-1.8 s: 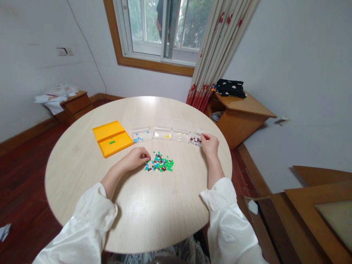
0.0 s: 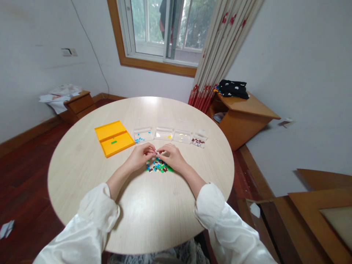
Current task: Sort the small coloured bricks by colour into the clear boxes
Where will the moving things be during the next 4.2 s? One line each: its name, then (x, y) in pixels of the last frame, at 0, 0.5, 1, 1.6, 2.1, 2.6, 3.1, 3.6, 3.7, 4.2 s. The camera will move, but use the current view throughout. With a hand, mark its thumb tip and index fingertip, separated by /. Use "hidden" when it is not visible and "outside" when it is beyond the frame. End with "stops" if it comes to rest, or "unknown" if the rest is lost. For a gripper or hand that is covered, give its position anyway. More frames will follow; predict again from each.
small brown brick: (156, 152) (156, 152) (183, 136) (202, 136) hidden hidden hidden hidden hidden hidden
small brown brick: hidden hidden hidden hidden hidden (156, 153) (154, 150) (158, 154) (158, 154) (163, 150)
left hand: (156, 154)/(155, 152) (157, 154)/(155, 151) (155, 160)/(156, 161) (154, 162)/(156, 165) (154, 162)/(156, 164) (155, 155)/(156, 155) (157, 154)/(153, 152) (158, 155)/(153, 155) (158, 155)/(154, 155) (155, 153)/(156, 154)
right hand: (156, 156)/(156, 154) (157, 155)/(155, 155) (185, 138)/(182, 138) (203, 137)/(201, 135) (199, 137)/(196, 136) (184, 140)/(180, 138) (161, 155)/(158, 152) (158, 157)/(157, 157) (158, 157)/(157, 157) (164, 151)/(163, 151)

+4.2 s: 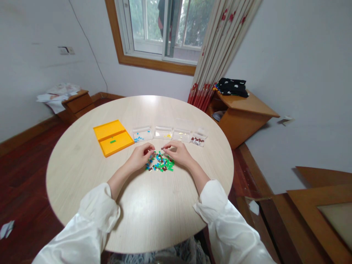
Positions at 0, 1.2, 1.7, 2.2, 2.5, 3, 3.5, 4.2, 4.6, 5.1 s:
small brown brick: (162, 149) (180, 136) (181, 135) (200, 133) (203, 134) hidden hidden hidden hidden hidden
small brown brick: hidden hidden hidden hidden (154, 150) (155, 151) (157, 152) (161, 149) (177, 138) (179, 137)
left hand: (154, 152)/(155, 153) (155, 157)/(158, 157) (155, 158)/(156, 159) (154, 152)/(154, 156) (153, 151)/(154, 153) (154, 151)/(155, 154) (157, 153)/(156, 156) (158, 155)/(159, 156) (161, 161)/(164, 161) (160, 160)/(164, 161)
right hand: (163, 149)/(162, 150) (181, 138)/(180, 137) (183, 137)/(182, 137) (202, 135)/(200, 135) (203, 134)/(202, 134) (175, 142)/(171, 141) (157, 155)/(156, 154) (162, 150)/(160, 151) (178, 139)/(175, 140) (181, 138)/(178, 139)

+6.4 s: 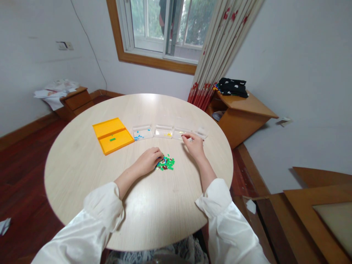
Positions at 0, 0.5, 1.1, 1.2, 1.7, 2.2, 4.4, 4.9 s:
small brown brick: (182, 135) (202, 134) hidden hidden hidden hidden hidden hidden
small brown brick: hidden (159, 150) (159, 147) (159, 147) (166, 144) (197, 134) hidden hidden
left hand: (161, 158)/(163, 161) (158, 151)/(159, 153) (160, 148)/(157, 148) (160, 149)/(157, 148) (160, 150)/(159, 151) (160, 158)/(165, 154) (156, 150)/(158, 148) (154, 152)/(161, 151)
right hand: (184, 137)/(181, 137) (202, 135)/(201, 135) (170, 144)/(166, 141) (162, 149)/(158, 146) (166, 145)/(165, 146) (198, 136)/(196, 135) unknown

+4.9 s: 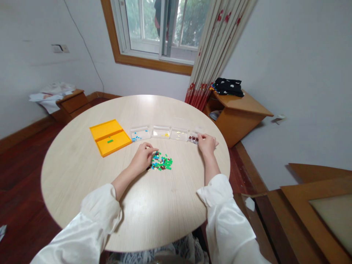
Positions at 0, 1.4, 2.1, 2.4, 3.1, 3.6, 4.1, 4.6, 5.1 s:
small brown brick: hidden (157, 150) (157, 150) (157, 150) (191, 134) (200, 133) hidden hidden hidden
left hand: (152, 153)/(159, 152) (156, 152)/(158, 148) (157, 153)/(159, 148) (157, 153)/(159, 148) (154, 154)/(157, 155) (154, 156)/(157, 156) (154, 156)/(155, 156) (155, 154)/(156, 155) (157, 149)/(152, 148)
right hand: (199, 134)/(198, 137) (161, 149)/(159, 149) (157, 154)/(157, 152) (158, 152)/(157, 153) (191, 136)/(189, 135) (199, 137)/(198, 133) (194, 136)/(191, 133) (172, 142)/(168, 141) (156, 153)/(152, 150)

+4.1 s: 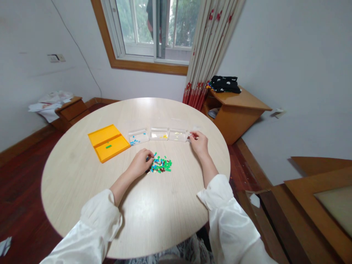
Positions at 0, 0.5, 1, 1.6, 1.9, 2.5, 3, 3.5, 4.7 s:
small brown brick: (153, 156) (154, 154) (153, 152) (173, 137) (194, 132) (198, 134) hidden hidden hidden
small green brick: hidden hidden hidden hidden hidden hidden (117, 141) (107, 145) (102, 153)
left hand: (152, 158)/(154, 158) (153, 157)/(154, 157) (154, 152)/(150, 151) (142, 149)/(143, 151) (143, 155)/(145, 156) (142, 156)/(144, 158) (118, 143)/(120, 143) (106, 145)/(107, 145) (149, 152)/(151, 152)
right hand: (191, 136)/(188, 133) (169, 144)/(166, 143) (153, 155)/(150, 153) (174, 139)/(172, 137) (194, 135)/(192, 132) (198, 137)/(196, 134) (181, 138)/(178, 136) (156, 153)/(153, 154) (153, 152)/(149, 152)

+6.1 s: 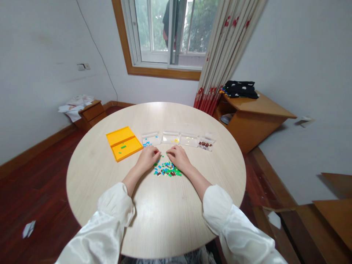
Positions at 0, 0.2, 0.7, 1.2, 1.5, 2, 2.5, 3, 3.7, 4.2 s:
small green brick: hidden hidden (163, 152) (153, 145) (135, 141) (128, 147) (128, 147) (128, 147) hidden hidden
small green brick: hidden hidden hidden hidden hidden hidden hidden hidden (148, 145) (134, 146)
left hand: (160, 152)/(159, 156) (160, 154)/(161, 153) (163, 154)/(164, 153) (152, 146)/(153, 146) (135, 141)/(136, 142) (127, 141)/(126, 147) (128, 139)/(124, 148) (158, 153)/(158, 151) (147, 147)/(148, 147) (133, 145)/(131, 149)
right hand: (167, 154)/(166, 153) (168, 154)/(166, 154) (164, 152)/(163, 154) (164, 153)/(162, 155) (165, 156)/(161, 156) (165, 158)/(162, 159) (167, 157)/(162, 156) (165, 152)/(165, 147) (163, 157)/(160, 157) (158, 164)/(156, 165)

